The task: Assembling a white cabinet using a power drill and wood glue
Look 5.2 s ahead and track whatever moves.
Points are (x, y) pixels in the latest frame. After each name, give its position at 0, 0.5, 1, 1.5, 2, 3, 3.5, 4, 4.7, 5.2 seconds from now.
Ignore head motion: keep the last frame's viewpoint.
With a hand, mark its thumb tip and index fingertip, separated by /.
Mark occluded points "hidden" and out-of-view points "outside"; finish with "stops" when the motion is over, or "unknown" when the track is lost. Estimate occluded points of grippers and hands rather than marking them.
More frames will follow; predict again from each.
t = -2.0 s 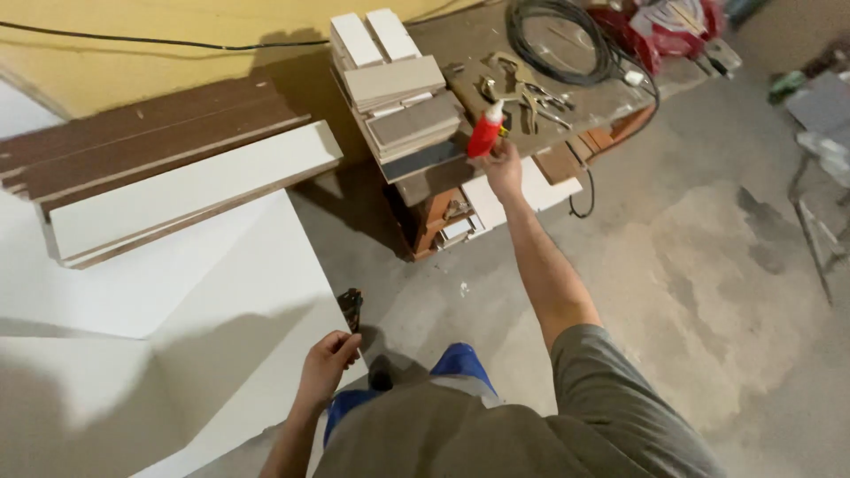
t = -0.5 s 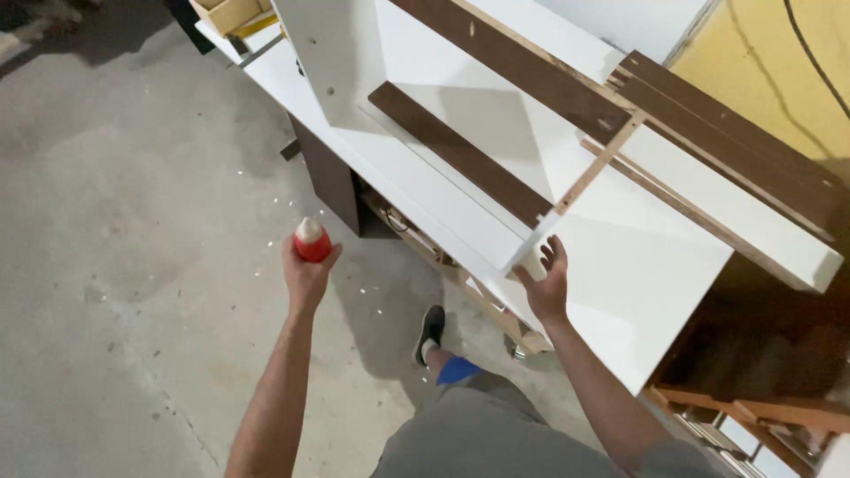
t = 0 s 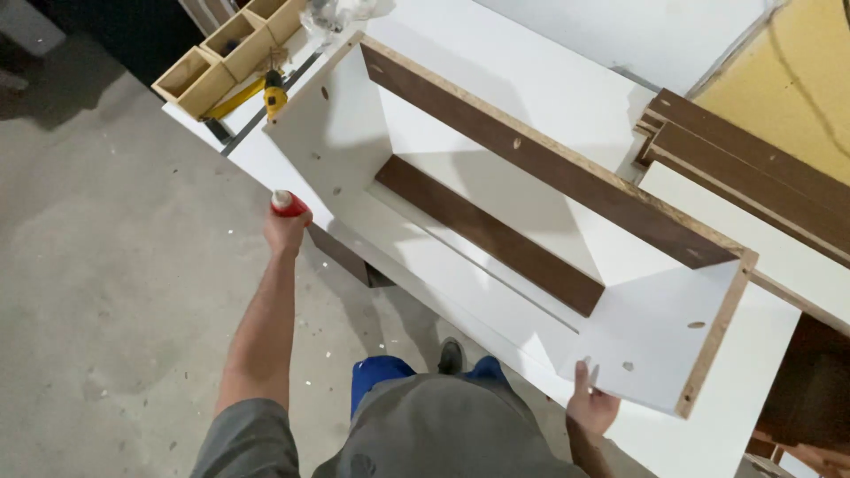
red squeeze glue bottle: (288, 206) (306, 183) (301, 168) (301, 168) (301, 168) (392, 267) (375, 318) (419, 309) (431, 280) (436, 293)
whitish pointed nozzle cap: (282, 198) (286, 178) (291, 156) (291, 156) (291, 156) (418, 259) (430, 301) (448, 310) (468, 296) (481, 287)
white cabinet frame with brown rails: (498, 226) (499, 209) (490, 176) (530, 131) (530, 145) (511, 160) stops
left hand: (309, 219)/(292, 206) (316, 210)/(293, 187) (338, 137)/(330, 124) (377, 95)/(369, 84) (374, 107)/(371, 104) (401, 271)/(402, 252) (399, 325)/(418, 307) (413, 331)/(426, 310) (444, 291)/(453, 285) (447, 312)/(462, 298)
right hand: (582, 362)/(593, 365) (623, 350)/(642, 359) (649, 314)/(669, 320) (683, 257)/(697, 259) (679, 270)/(689, 277) (392, 243)/(403, 266) (406, 285)/(415, 320) (421, 308)/(439, 314) (469, 312)/(475, 318) (478, 296)/(473, 275)

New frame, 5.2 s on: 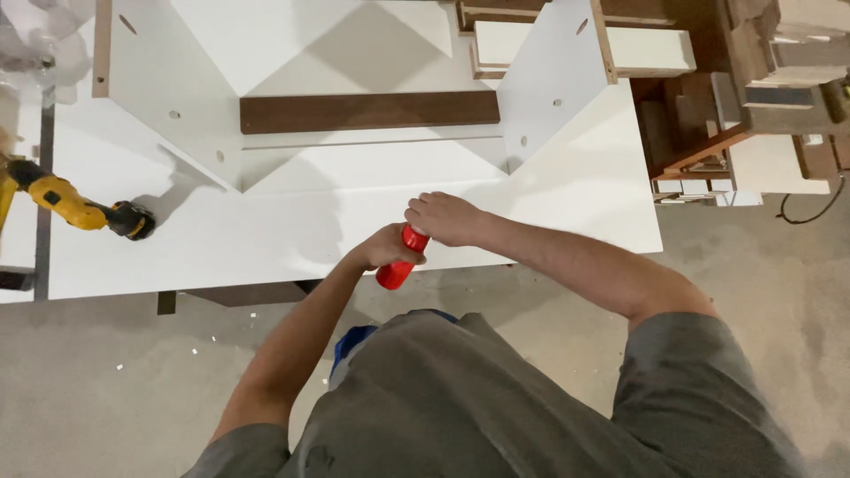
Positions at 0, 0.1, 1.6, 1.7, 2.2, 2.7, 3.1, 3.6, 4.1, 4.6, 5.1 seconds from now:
red squeeze glue bottle: (402, 258) (404, 247) (400, 238) (400, 238) (400, 238) (400, 238) (400, 238) (400, 238) (400, 238) (400, 238) hidden
whitish pointed nozzle cap: (423, 225) (424, 222) hidden hidden (400, 336) (400, 336) (400, 336) (413, 339) (430, 344) (462, 243) hidden
left hand: (422, 266)/(422, 245) (425, 261)/(420, 232) (110, 404)/(124, 397) (86, 401)/(100, 396) (183, 384)/(188, 378) (317, 382)/(315, 378) (380, 359)/(382, 357) (393, 358)/(397, 361) (419, 351)/(436, 335) (298, 373)/(291, 347) outside
right hand: (432, 234)/(416, 220) (415, 258)/(421, 224) (440, 293)/(441, 296) (446, 295)/(443, 295) (343, 416)/(348, 421) (369, 434)/(366, 438) (385, 402)/(383, 402) (410, 399)/(410, 397) (424, 348)/(429, 336) (457, 241)/(466, 239) (220, 379)/(231, 386)

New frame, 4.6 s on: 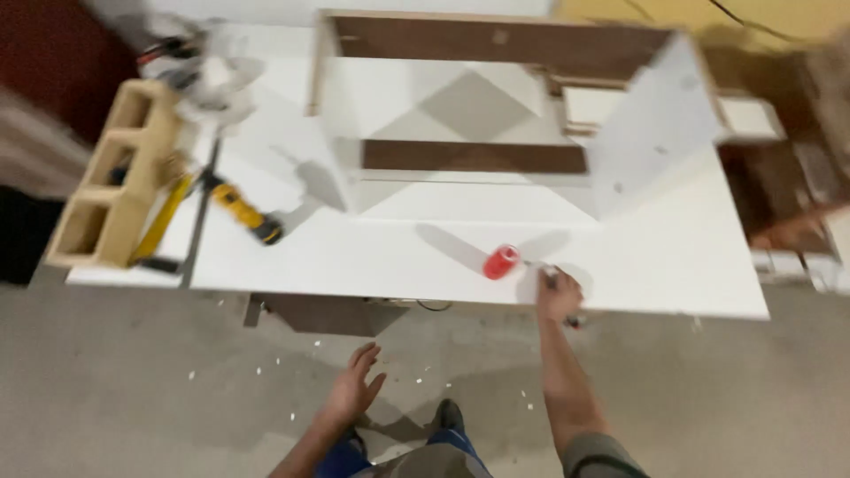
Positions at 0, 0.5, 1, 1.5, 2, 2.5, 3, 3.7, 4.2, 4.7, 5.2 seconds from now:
left hand: (384, 377)/(380, 349) (150, 468)/(156, 462) outside outside outside outside unknown
right hand: (544, 270)/(554, 268) (296, 382)/(305, 390) outside outside outside outside unknown

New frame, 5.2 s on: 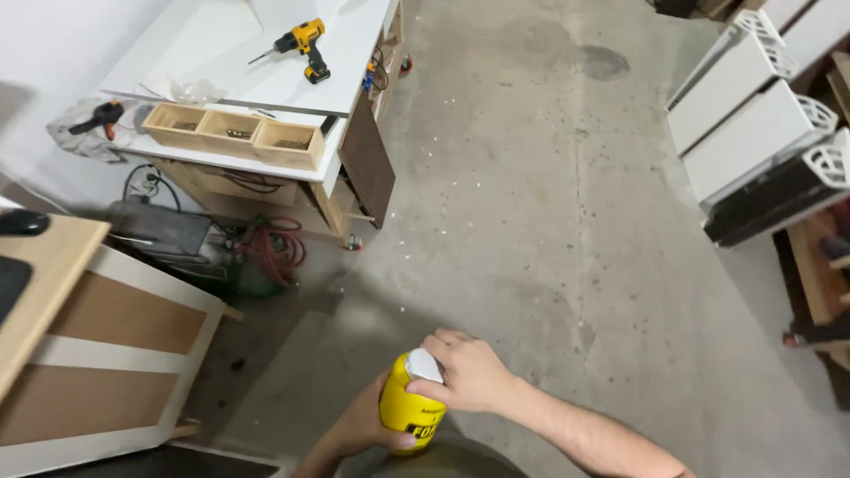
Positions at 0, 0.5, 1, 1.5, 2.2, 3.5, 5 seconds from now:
large yellow glue jug: (412, 405) (485, 185) (480, 50) outside outside outside outside
white round jug lid: (424, 366) (494, 155) (485, 34) outside outside hidden outside
left hand: (416, 437)/(419, 368) (484, 186)/(503, 178) (497, 50)/(489, 47) outside outside outside outside
right hand: (408, 389)/(432, 360) (492, 157)/(494, 159) (486, 33)/(488, 43) outside outside outside outside

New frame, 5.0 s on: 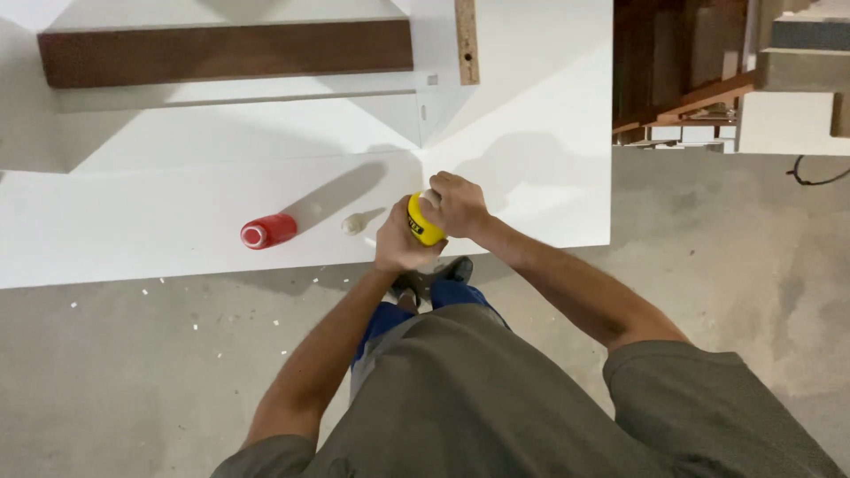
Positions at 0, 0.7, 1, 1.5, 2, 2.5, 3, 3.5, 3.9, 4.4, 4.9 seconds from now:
red squeeze glue bottle: (268, 231) (268, 231) (268, 231) (268, 231) (268, 231) (274, 230) (299, 287) (282, 305) (273, 303) stops
large yellow glue jug: (422, 222) (412, 240) (421, 247) (450, 292) (416, 269) (365, 232) (339, 255) (306, 275) (286, 283) (285, 283) (272, 290)
white round jug lid: (430, 202) (429, 233) (434, 244) (463, 197) (456, 195) stops
left hand: (443, 246)/(416, 204) (421, 272)/(416, 220) (431, 279)/(427, 218) (469, 331)/(441, 258) (446, 306)/(383, 252) (302, 244)/(259, 215) (334, 313)/(302, 256) (322, 332)/(291, 268) (313, 332)/(281, 265) stops
right hand: (421, 200)/(438, 199) (430, 253)/(419, 221) (453, 254)/(428, 256) (465, 215)/(470, 186) (420, 310)/(409, 226) (355, 264)/(379, 202) (355, 233)/(308, 249) (333, 230)/(265, 284) (319, 230)/(242, 302) (315, 226)/(237, 300) (299, 234)/(224, 314)

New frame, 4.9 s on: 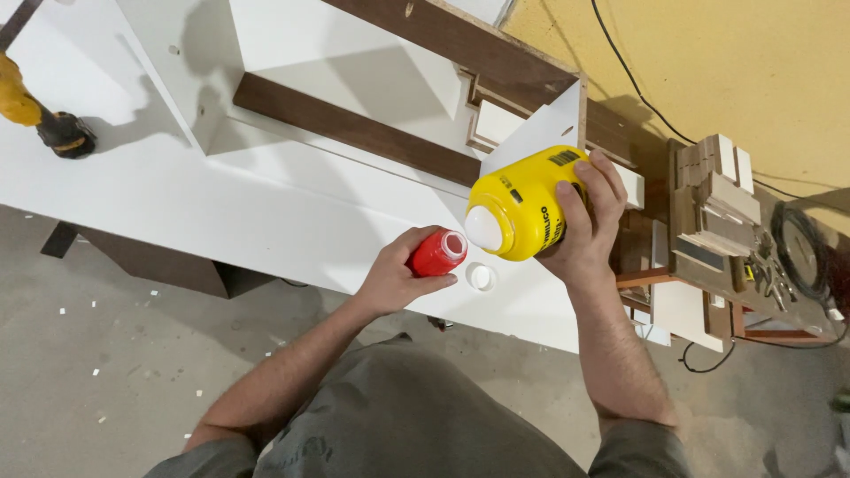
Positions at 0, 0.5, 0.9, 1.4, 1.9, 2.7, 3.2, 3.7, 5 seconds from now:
right hand: (533, 190)/(556, 183) (527, 194)/(563, 181) (526, 195)/(569, 180) (523, 194)/(581, 175) (522, 194)/(591, 174) (523, 195)/(587, 177) (526, 194)/(585, 177) (536, 188)/(584, 178) (523, 193)/(598, 173)

